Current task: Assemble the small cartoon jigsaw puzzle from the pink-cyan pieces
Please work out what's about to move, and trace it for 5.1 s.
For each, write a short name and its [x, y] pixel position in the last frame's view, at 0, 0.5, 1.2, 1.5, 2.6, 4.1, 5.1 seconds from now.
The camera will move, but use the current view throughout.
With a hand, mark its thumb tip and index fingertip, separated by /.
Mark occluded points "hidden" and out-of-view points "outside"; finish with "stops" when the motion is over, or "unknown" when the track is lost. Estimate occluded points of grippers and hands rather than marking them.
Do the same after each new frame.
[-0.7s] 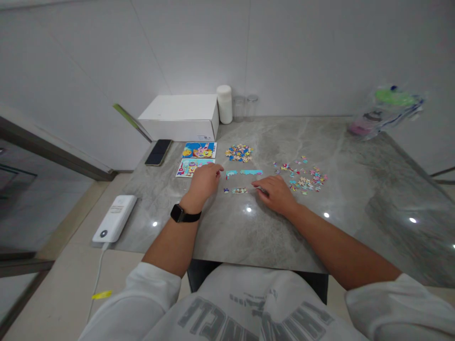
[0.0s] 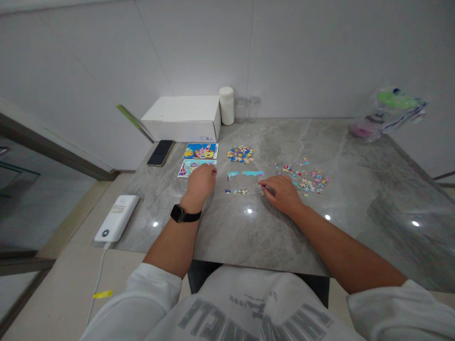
pale pink jigsaw piece: hidden hidden hidden hidden hidden [313, 174] [276, 171]
left hand: [214, 173]/[216, 174] [227, 177]/[229, 179] [236, 182]/[237, 182] [237, 182]/[237, 183] [238, 182]/[237, 183] [236, 181]/[237, 180] [239, 177]/[240, 178]
right hand: [263, 188]/[258, 185] [315, 160]/[308, 158] [311, 183]/[307, 182] [302, 186]/[302, 185] [305, 181]/[305, 180] [310, 174]/[310, 172] [278, 173]/[276, 172]

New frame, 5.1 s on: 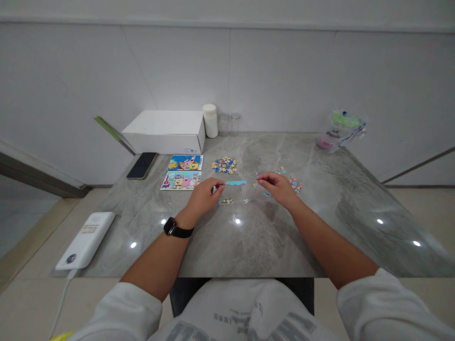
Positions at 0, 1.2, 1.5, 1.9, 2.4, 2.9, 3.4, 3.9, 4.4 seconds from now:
pale pink jigsaw piece: [257, 180] [235, 192] [235, 194] [238, 201] [246, 200] [243, 201] stops
left hand: [223, 187]/[224, 188] [235, 191]/[230, 198] [236, 194]/[232, 199] [229, 193]/[230, 195] [235, 204]/[237, 201] [237, 204]/[238, 201] [239, 204]/[238, 201] [238, 203]/[237, 200] [232, 193]/[232, 193]
right hand: [258, 182]/[256, 181] [239, 198]/[236, 193] [239, 197]/[236, 194] [241, 203]/[236, 197] [251, 202]/[247, 198] [247, 204]/[244, 201] [245, 205]/[244, 203] [243, 203]/[242, 201] [243, 201]/[241, 198]

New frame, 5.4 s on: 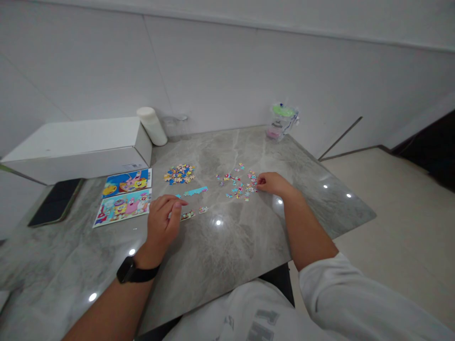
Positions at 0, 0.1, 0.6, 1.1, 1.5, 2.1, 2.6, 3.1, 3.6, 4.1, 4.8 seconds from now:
pink and white jigsaw piece: hidden hidden [259, 184] [260, 192] [258, 194] [228, 184] [219, 192] [212, 198] [207, 199] stops
left hand: [178, 204]/[185, 206] [177, 203]/[185, 206] [176, 204]/[184, 206] [174, 203]/[183, 206] [173, 203]/[182, 206] [180, 205]/[188, 206] [181, 204]/[189, 205] [191, 207]/[195, 207] [203, 219]/[206, 213] [199, 215]/[202, 211] [196, 212]/[200, 210]
right hand: [259, 187]/[259, 187] [263, 190]/[261, 190] [263, 189]/[261, 188] [262, 194]/[262, 192] [262, 196]/[260, 195] [229, 186]/[229, 184] [220, 193]/[220, 192] [215, 201]/[212, 200] [213, 204]/[207, 204] [244, 176]/[240, 175] [254, 186]/[251, 185]

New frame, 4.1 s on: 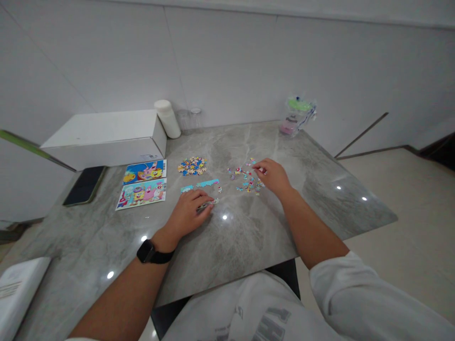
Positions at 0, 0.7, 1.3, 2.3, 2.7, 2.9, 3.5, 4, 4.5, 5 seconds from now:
pink patterned jigsaw piece: hidden [263, 176] [256, 171] [221, 196] stops
left hand: [212, 205]/[214, 202] [209, 202]/[212, 200] [211, 204]/[214, 202] [217, 215]/[221, 206] [217, 215]/[221, 206] [217, 215]/[221, 206] [217, 214]/[220, 207] [216, 213]/[220, 206] [214, 210]/[218, 204] [206, 204]/[214, 195]
right hand: [256, 171]/[252, 169] [264, 181]/[262, 180] [256, 172]/[254, 172] [223, 197]/[221, 197] [224, 201]/[221, 202] [225, 201]/[220, 203] [233, 191]/[228, 188] [232, 194]/[220, 193] [233, 188]/[224, 187] [275, 161]/[272, 155]

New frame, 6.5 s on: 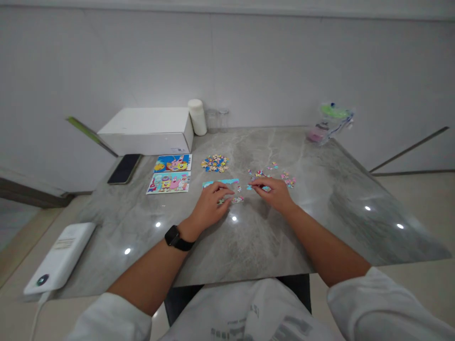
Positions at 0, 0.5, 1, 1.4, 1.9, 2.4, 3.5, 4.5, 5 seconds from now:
cyan jigsaw piece: [250, 184] [225, 186] [228, 193] [228, 196] [233, 189] [227, 171] [214, 182] [217, 177] [218, 182]
left hand: [230, 199]/[234, 195] [222, 188]/[221, 192] [226, 194]/[226, 195] [223, 192]/[224, 194] [197, 180]/[201, 174] [206, 188]/[210, 184] [208, 189]/[212, 187] [209, 190]/[214, 185] [211, 192]/[215, 187]
right hand: [254, 186]/[249, 186] [231, 188]/[225, 186] [231, 194]/[229, 194] [230, 198]/[228, 197] [233, 191]/[234, 189] [227, 172]/[229, 169] [216, 180]/[216, 181] [220, 178]/[216, 175] [222, 183]/[220, 181]

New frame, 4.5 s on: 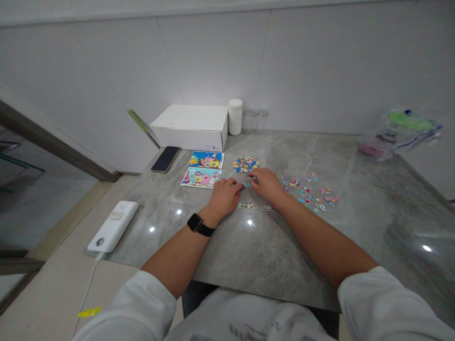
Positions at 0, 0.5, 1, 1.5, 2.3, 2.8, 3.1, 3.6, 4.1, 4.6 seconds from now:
left hand: [239, 192]/[244, 188] [240, 194]/[245, 189] [241, 195]/[244, 189] [241, 195]/[244, 189] [241, 195]/[244, 189] [241, 195]/[245, 189] [242, 195]/[245, 188] [249, 198]/[247, 188] stops

